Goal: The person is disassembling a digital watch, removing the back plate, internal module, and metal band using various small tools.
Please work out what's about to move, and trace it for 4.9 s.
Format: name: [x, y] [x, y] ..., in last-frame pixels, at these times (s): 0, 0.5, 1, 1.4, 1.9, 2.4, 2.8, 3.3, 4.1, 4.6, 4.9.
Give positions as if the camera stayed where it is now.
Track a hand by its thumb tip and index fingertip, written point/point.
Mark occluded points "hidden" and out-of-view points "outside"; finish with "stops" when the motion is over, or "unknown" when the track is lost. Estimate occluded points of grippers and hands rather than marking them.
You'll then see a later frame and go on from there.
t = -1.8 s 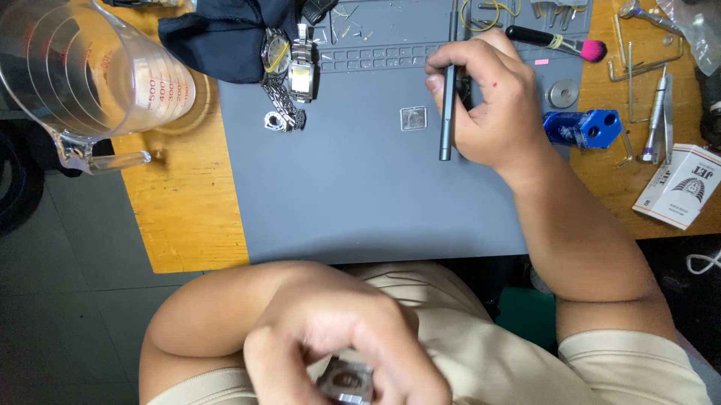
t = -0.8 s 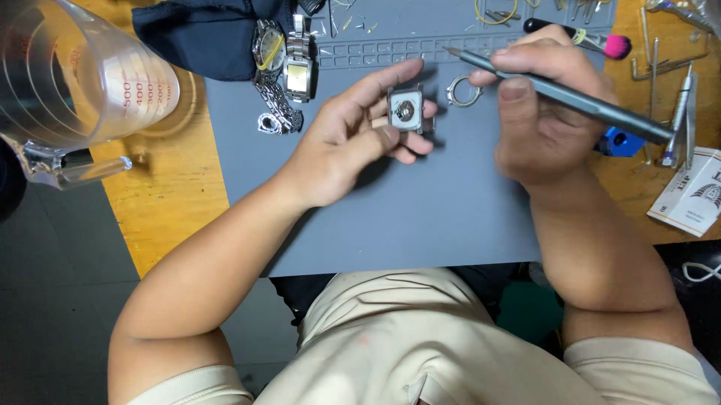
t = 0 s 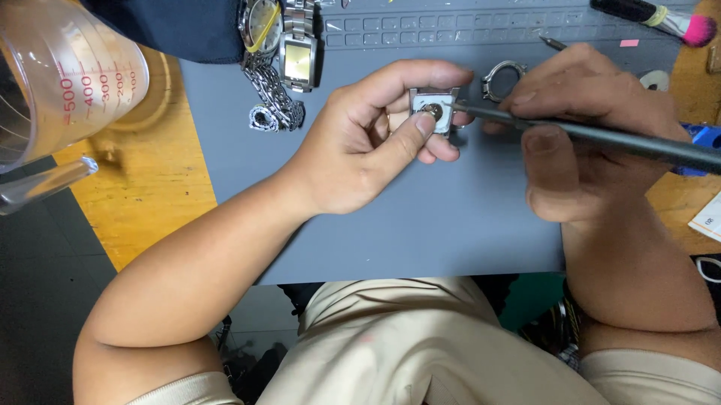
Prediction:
dark grey precision screwdriver: [597, 135] [589, 154] [576, 192] [592, 156] [587, 130] [580, 134] [574, 140] [570, 107] [561, 153] [539, 160] [545, 145]
square steel watch case: [431, 113] [429, 114] [430, 111] [433, 115] [434, 120] [429, 122] [423, 120] [424, 119] [409, 90] [399, 84] [401, 85]
white plastic movement spacer: [434, 114] [430, 115] [431, 112] [434, 116] [435, 121] [430, 123] [424, 121] [424, 120] [409, 90] [399, 84] [401, 85]
watch movement with square dial: [431, 113] [427, 114] [428, 111] [429, 115] [431, 121] [427, 121] [421, 121] [422, 120] [410, 90] [399, 84] [400, 85]
left hand: [434, 121]/[459, 77] [430, 122]/[460, 87] [432, 118]/[457, 89] [432, 119]/[461, 99] [435, 125]/[461, 107] [430, 124]/[456, 106] [424, 123]/[450, 103] [424, 118]/[452, 96] [415, 95]/[428, 52] [403, 87]/[416, 49] [401, 87]/[414, 48]
right hand: [534, 122]/[521, 106] [527, 137]/[515, 122] [502, 147]/[500, 143] [521, 126]/[514, 127] [529, 121]/[523, 116] [522, 120]/[512, 117] [511, 127]/[501, 120] [521, 102]/[515, 95] [489, 119]/[484, 111] [478, 128]/[470, 115] [489, 124]/[478, 107]

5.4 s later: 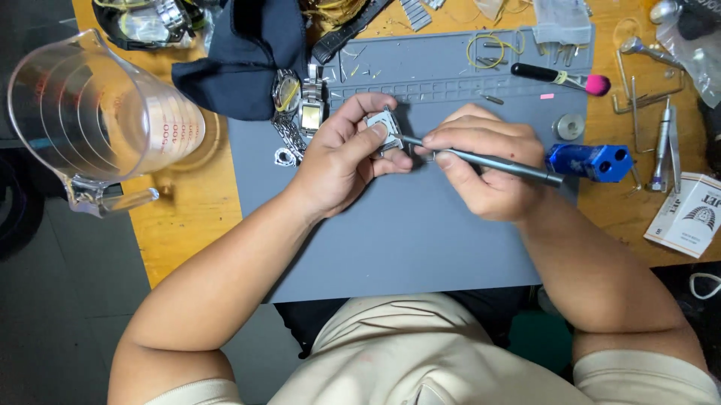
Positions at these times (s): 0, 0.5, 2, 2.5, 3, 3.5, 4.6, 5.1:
dark grey precision screwdriver: [479, 159] [536, 149] [532, 195] stops
square steel watch case: [383, 132] [386, 129] [387, 141] [392, 142] [397, 147] [395, 143] [392, 130] [379, 124]
white plastic movement spacer: [383, 132] hidden [375, 143] [378, 146] hidden hidden [423, 139] [423, 170]
watch movement with square dial: [382, 130] [387, 131] [387, 141] [392, 142] [397, 147] [394, 143] [391, 130] [379, 125]
left hand: [385, 129]/[392, 108] [381, 128]/[393, 102] [355, 119]/[398, 104] [367, 123]/[404, 109] [389, 139]/[413, 118] [383, 129]/[411, 113] [374, 122]/[399, 104] [383, 130]/[382, 98]
right hand: [435, 150]/[428, 141] [488, 139]/[465, 139] [385, 300]/[397, 288] [389, 287]/[389, 286] [384, 293]/[382, 293] [379, 292]/[381, 275] [431, 134]/[424, 133] [440, 169]/[426, 171]

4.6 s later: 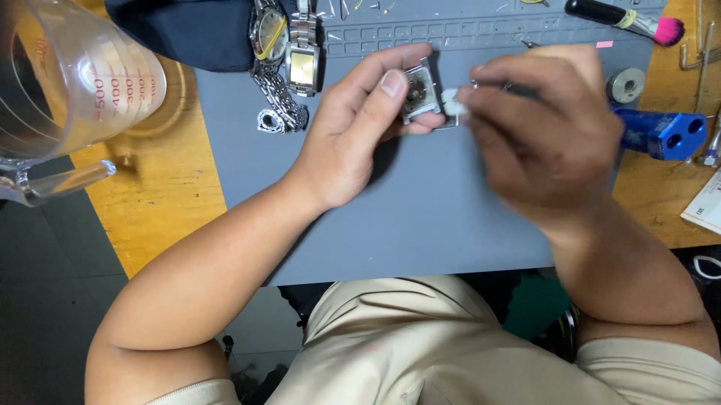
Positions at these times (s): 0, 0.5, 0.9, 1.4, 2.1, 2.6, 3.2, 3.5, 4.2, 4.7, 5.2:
square steel watch case: [418, 91] [400, 82] [398, 81] [396, 70] [393, 31] [392, 29] [370, 10] [360, 5] [368, 19] [383, 27] [405, 43]
white plastic movement spacer: [454, 102] [445, 138] [430, 150] [430, 150] [430, 150] [430, 150] [410, 136] [409, 102] [408, 88] [408, 78] [408, 78]
watch movement with square dial: [417, 91] [400, 84] [398, 81] [395, 71] [393, 32] [392, 31] [370, 12] [361, 7] [369, 22] [383, 30] [406, 47]
square steel back plate: [447, 119] [447, 119] [435, 123] [432, 110] [441, 57] [443, 61] [440, 53] [440, 53] [439, 76] [443, 78] [447, 78]
left hand: [397, 81]/[426, 54] [406, 91]/[405, 45] [400, 86]/[400, 44] [389, 82]/[390, 35] [381, 55]/[381, 5] [381, 55]/[381, 6] [358, 45]/outside [349, 44]/outside [352, 46]/outside [365, 47]/outside [390, 55]/[397, 5]
right hand: [473, 99]/[463, 97] [470, 140]/[453, 144] [469, 129]/[437, 132] [465, 117]/[428, 95] [457, 74]/[449, 69] [450, 68]/[456, 42] [414, 122]/[414, 125] [411, 88]/[401, 100] [420, 75]/[395, 86] [440, 78]/[442, 54] [551, 183]/[582, 152]

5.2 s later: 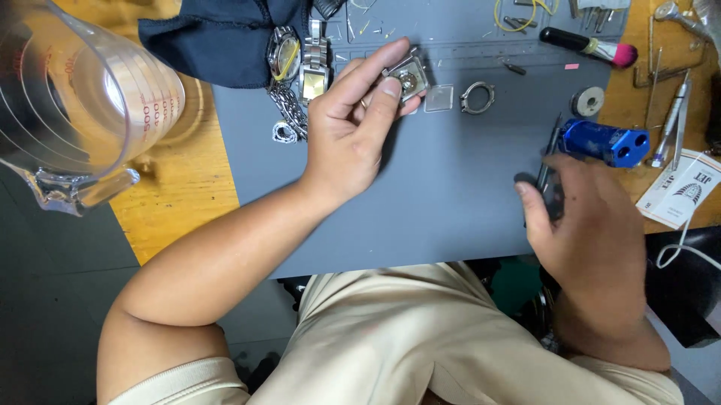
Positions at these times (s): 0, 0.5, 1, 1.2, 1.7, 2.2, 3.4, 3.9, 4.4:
dark grey precision screwdriver: [544, 169] [502, 172] [522, 148] [477, 103] [528, 170] [541, 167] [498, 144] [481, 123] [459, 133]
square steel watch case: [408, 78] [418, 88] [432, 103] [428, 104] [437, 126] [446, 148] hidden [437, 160] [437, 160]
watch movement with square dial: [408, 80] [424, 93] [442, 110] [438, 114] [475, 151] [469, 152] [441, 133] [445, 116] [436, 145]
left hand: [394, 87]/[400, 46] [407, 102]/[411, 61] [424, 121]/[431, 83] [419, 120]/[430, 91] [446, 155]/[458, 145] [456, 179]/[440, 156] [446, 152]/[441, 115] [439, 137]/[444, 80] [439, 155]/[454, 118]
right hand: [524, 187]/[549, 162] [513, 177]/[522, 152] [524, 156]/[501, 162] [437, 128]/[455, 114] [490, 142]/[490, 140] [479, 152]/[486, 142] [456, 150]/[492, 136] [460, 120]/[492, 112] [449, 140]/[463, 129]

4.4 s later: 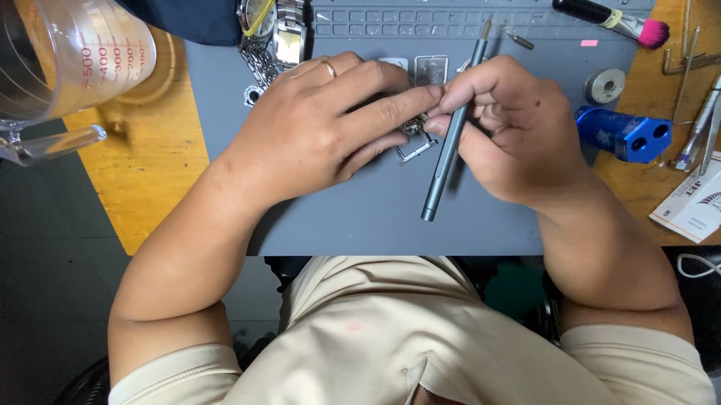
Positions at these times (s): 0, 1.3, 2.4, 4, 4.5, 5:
dark grey precision screwdriver: [457, 119] [434, 137] [539, 95] [333, 81] [331, 79] [403, 149]
square steel watch case: [415, 145] [403, 137] [525, 78] [305, 74] [304, 72] [312, 68]
watch movement with square dial: [413, 124] [358, 65] [357, 63] hidden hidden [358, 63]
round steel watch with yellow rubber band: [258, 30] hidden hidden [303, 23] [271, 28] [230, 35]
left hand: [410, 133]/[432, 90] [360, 82]/[339, 40] [355, 81]/[344, 49] [217, 41]/[220, 35] [194, 19]/[192, 56] [155, 34]/[128, 70]
right hand: [434, 121]/[448, 108] [456, 132]/[426, 140] [568, 100]/[546, 86] [317, 94]/[320, 78] [318, 88]/[319, 74] [355, 149]/[383, 130]

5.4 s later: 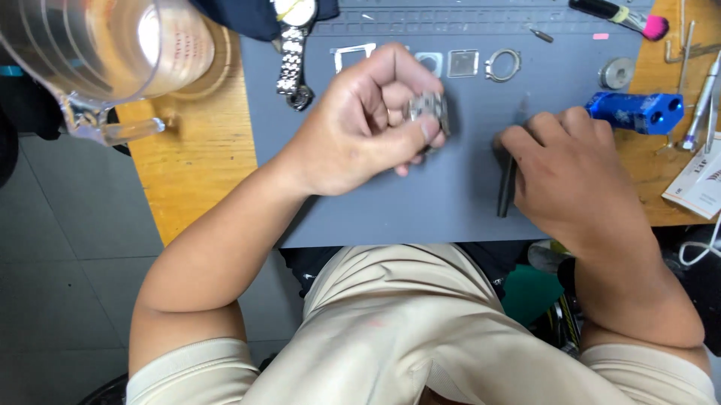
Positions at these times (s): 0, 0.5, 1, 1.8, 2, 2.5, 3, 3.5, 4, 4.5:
dark grey precision screwdriver: [509, 169] hidden hidden [551, 130] [551, 130] [538, 180] [526, 154] [502, 138] [526, 127] [523, 139]
steel link band with flat clasp: [428, 116] [444, 107] [436, 96] [450, 122] [470, 153] [447, 153] [429, 123] [432, 119] [438, 123] [448, 127]
left hand: [436, 126]/[431, 102] [444, 93]/[460, 85] [436, 96]/[453, 89] [449, 134]/[460, 124] [458, 159]/[468, 148] [449, 143]/[450, 130] [431, 121]/[423, 116] [423, 128]/[420, 118] [439, 139]/[447, 112] [418, 123]/[417, 136]
right hand: [530, 159]/[510, 144] [449, 117]/[459, 66] [475, 81]/[474, 96] [587, 112]/[597, 117] [540, 157]/[576, 152] [548, 173]/[528, 177] [506, 160]/[489, 147] [488, 152]/[474, 129] [513, 139]/[489, 122] [507, 149]/[491, 127]

